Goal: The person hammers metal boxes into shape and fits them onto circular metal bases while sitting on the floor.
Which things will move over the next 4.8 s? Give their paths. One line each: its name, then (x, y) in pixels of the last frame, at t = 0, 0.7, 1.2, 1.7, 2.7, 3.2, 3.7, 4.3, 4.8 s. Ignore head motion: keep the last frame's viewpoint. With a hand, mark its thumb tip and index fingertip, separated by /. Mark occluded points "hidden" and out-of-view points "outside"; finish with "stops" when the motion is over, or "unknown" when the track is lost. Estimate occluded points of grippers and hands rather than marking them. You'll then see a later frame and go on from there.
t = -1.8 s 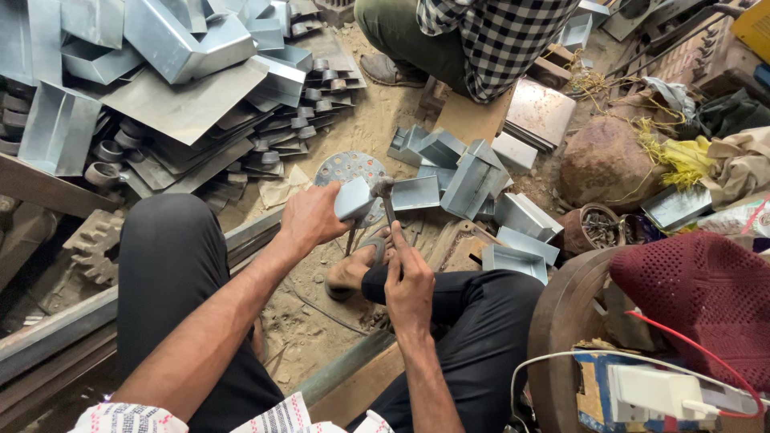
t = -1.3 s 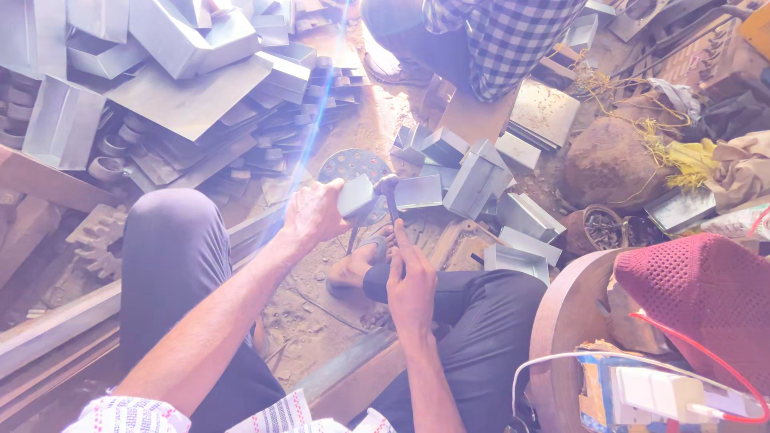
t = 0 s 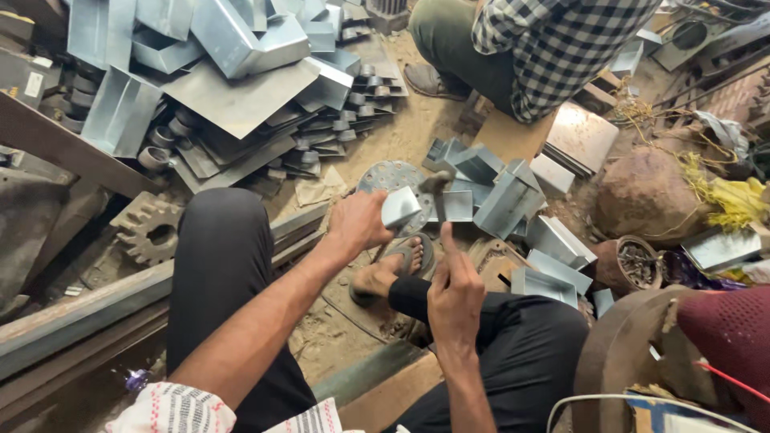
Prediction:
ball-peen hammer: (440, 210) (434, 236) (430, 251) (413, 251) (396, 273) (434, 267) (471, 239) (438, 249) (434, 247)
folded sheet-metal box: (396, 209) (373, 214) hidden hidden hidden hidden hidden hidden hidden
folded sheet-metal box: (507, 201) (507, 201) (507, 201) (507, 201) (518, 180) (443, 158) (401, 193) (398, 195) (394, 196)
left hand: (392, 226)/(379, 209) (345, 214)/(361, 196) (242, 68)/(255, 35) (460, 223)/(463, 204) (513, 178)/(498, 171) (449, 152)/(447, 149) (412, 225)/(381, 172) (408, 225)/(379, 168) (406, 227)/(375, 167)

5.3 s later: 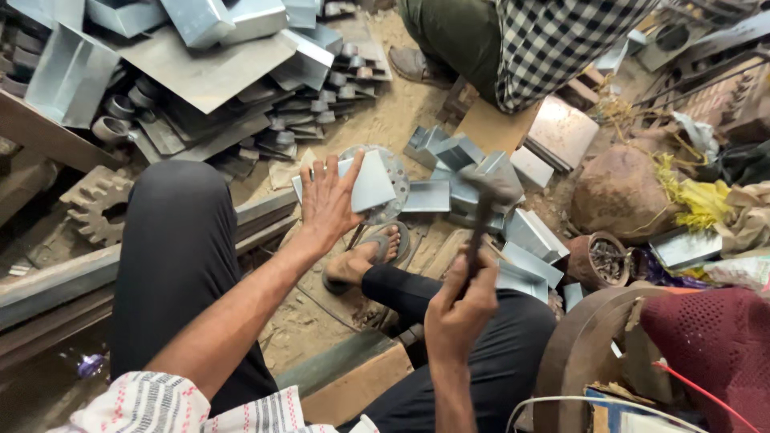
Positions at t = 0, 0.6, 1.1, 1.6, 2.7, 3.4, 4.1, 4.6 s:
ball-peen hammer: (479, 229) (424, 237) (507, 225) (449, 220) (433, 253) (579, 249) (432, 252) (430, 250)
folded sheet-metal box: (353, 186) (357, 192) (362, 200) (361, 200) (362, 189) (364, 194) (365, 196) (377, 215)
left hand: (366, 219)/(359, 147) (363, 223)/(363, 160) (368, 192)/(368, 189) (370, 190)/(369, 188) (369, 200)/(374, 169) (363, 208)/(366, 182) (386, 196)/(369, 170) (400, 214)/(368, 199)
right hand: (456, 259)/(457, 254) (412, 263)/(410, 264) (474, 257)/(464, 259) (446, 241)/(446, 246) (427, 274)/(418, 279) (490, 246)/(485, 240) (424, 274)/(415, 285) (423, 275)/(413, 280)

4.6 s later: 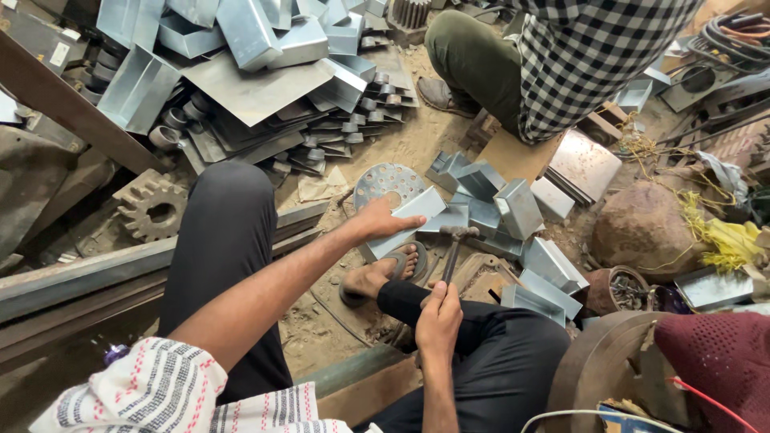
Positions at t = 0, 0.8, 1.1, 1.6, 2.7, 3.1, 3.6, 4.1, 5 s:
ball-peen hammer: (451, 260) (460, 260) (442, 241) (418, 240) (420, 234) (453, 254) (466, 266) (503, 263) (449, 226)
folded sheet-metal box: (402, 221) (412, 177) (392, 183) (392, 182) (387, 188) (394, 187) stops
left hand: (424, 223)/(393, 207) (415, 218)/(390, 157) (399, 218)/(375, 154) (400, 217)/(380, 156) (400, 222)/(378, 159) stops
right hand: (442, 283)/(432, 288) (451, 283)/(445, 279) (440, 279)/(457, 235) (417, 289)/(428, 241) (419, 283)/(429, 239) (441, 288)/(462, 250) (440, 296)/(465, 258) (456, 289)/(494, 259) (441, 277)/(455, 232)

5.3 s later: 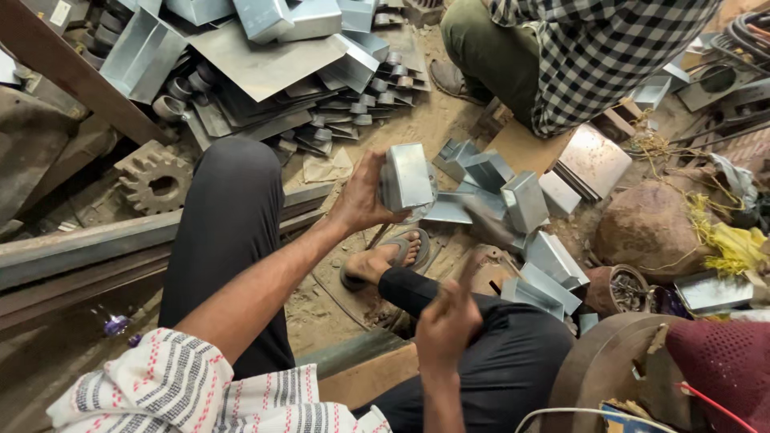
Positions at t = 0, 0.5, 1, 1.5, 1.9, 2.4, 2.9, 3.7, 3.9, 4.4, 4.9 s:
ball-peen hammer: (473, 255) (496, 251) (478, 257) (467, 247) (472, 246) (468, 244) (518, 238) (475, 260) (475, 254) (562, 231) (542, 211)
folded sheet-metal box: (407, 178) (410, 174) (404, 177) (406, 184) (399, 180) (402, 197) (397, 193) (421, 176) (426, 172) (431, 181) (433, 179)
left hand: (409, 213)/(393, 149) (408, 208)/(393, 148) (407, 213)/(388, 149) (397, 217)/(386, 151) (392, 203)/(412, 169) (401, 225)/(418, 181) (393, 215)/(399, 172) (419, 199)/(412, 175) (421, 199)/(408, 177) (418, 210)/(415, 194) (423, 207)/(422, 187)
right hand: (456, 275)/(486, 247) (464, 276)/(496, 244) (454, 280)/(468, 264) (452, 281)/(475, 247) (456, 279)/(480, 248) (454, 279)/(476, 246) (491, 277)/(522, 244) (457, 299)/(481, 265) (458, 296)/(486, 261) (504, 273)/(560, 246) (494, 262)/(541, 217)

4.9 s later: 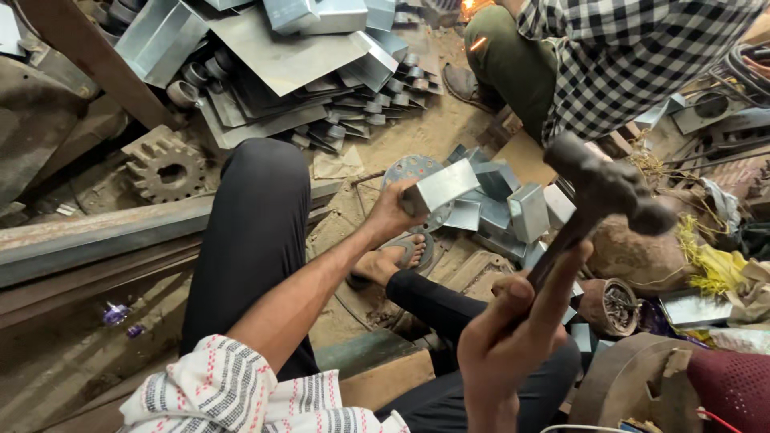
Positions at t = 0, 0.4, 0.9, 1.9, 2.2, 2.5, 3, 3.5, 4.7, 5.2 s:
ball-peen hammer: (569, 238) (482, 264) (457, 267) (471, 235) (515, 241) (490, 216) (504, 244) (479, 265) (472, 247) (462, 223)
folded sheet-metal box: (440, 189) (427, 207) (405, 212) (418, 211) (421, 209) (421, 209) (421, 207) (428, 174) (394, 211) (395, 209)
left hand: (429, 216)/(428, 196) (414, 214)/(422, 189) (406, 234)/(418, 197) (412, 228)/(408, 200) (410, 227)/(409, 199) (412, 230)/(409, 199) (412, 227)/(409, 198) (423, 196)/(433, 190) (376, 222)/(390, 203) (381, 232)/(380, 204)
right hand: (515, 283)/(571, 246) (465, 301)/(496, 267) (448, 298)/(465, 266) (458, 275)/(481, 238) (483, 273)/(518, 243) (469, 261)/(495, 223) (486, 267)/(510, 245) (462, 282)/(478, 264) (461, 277)/(480, 246) (446, 261)/(472, 229)

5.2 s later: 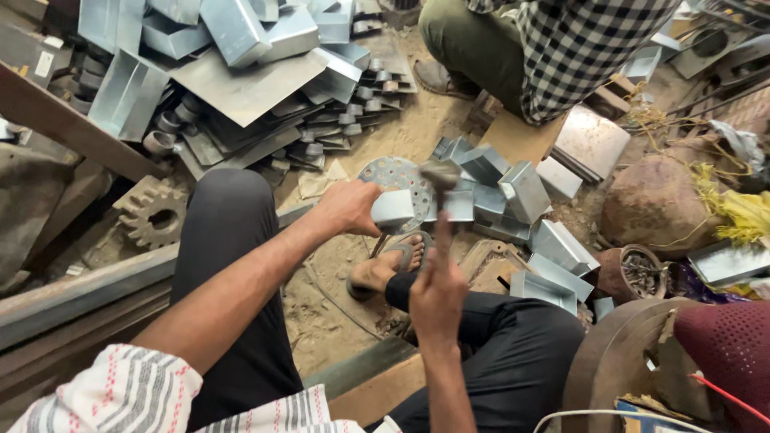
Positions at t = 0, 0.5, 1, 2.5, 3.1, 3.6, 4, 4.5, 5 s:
ball-peen hammer: (440, 210) (485, 244) (458, 218) (447, 232) (454, 231) (448, 238) (497, 294) (509, 271) (463, 235)
folded sheet-metal box: (385, 208) (385, 208) (389, 204) (394, 191) (391, 178) (401, 191) (402, 189) (402, 190) (402, 182)
left hand: (375, 234)/(370, 207) (375, 234)/(368, 207) (386, 230)/(371, 206) (397, 183)/(385, 187) (386, 167)/(343, 154) (398, 191)/(389, 165) (399, 185)/(406, 159) (397, 183)/(408, 162) (398, 179)/(405, 153)
right hand: (433, 251)/(450, 214) (458, 273)/(492, 245) (441, 260)/(464, 222) (440, 266)/(453, 231) (443, 265)/(459, 231) (441, 264)/(458, 236) (453, 283)/(455, 273) (474, 281)/(470, 275) (447, 268)/(442, 274)

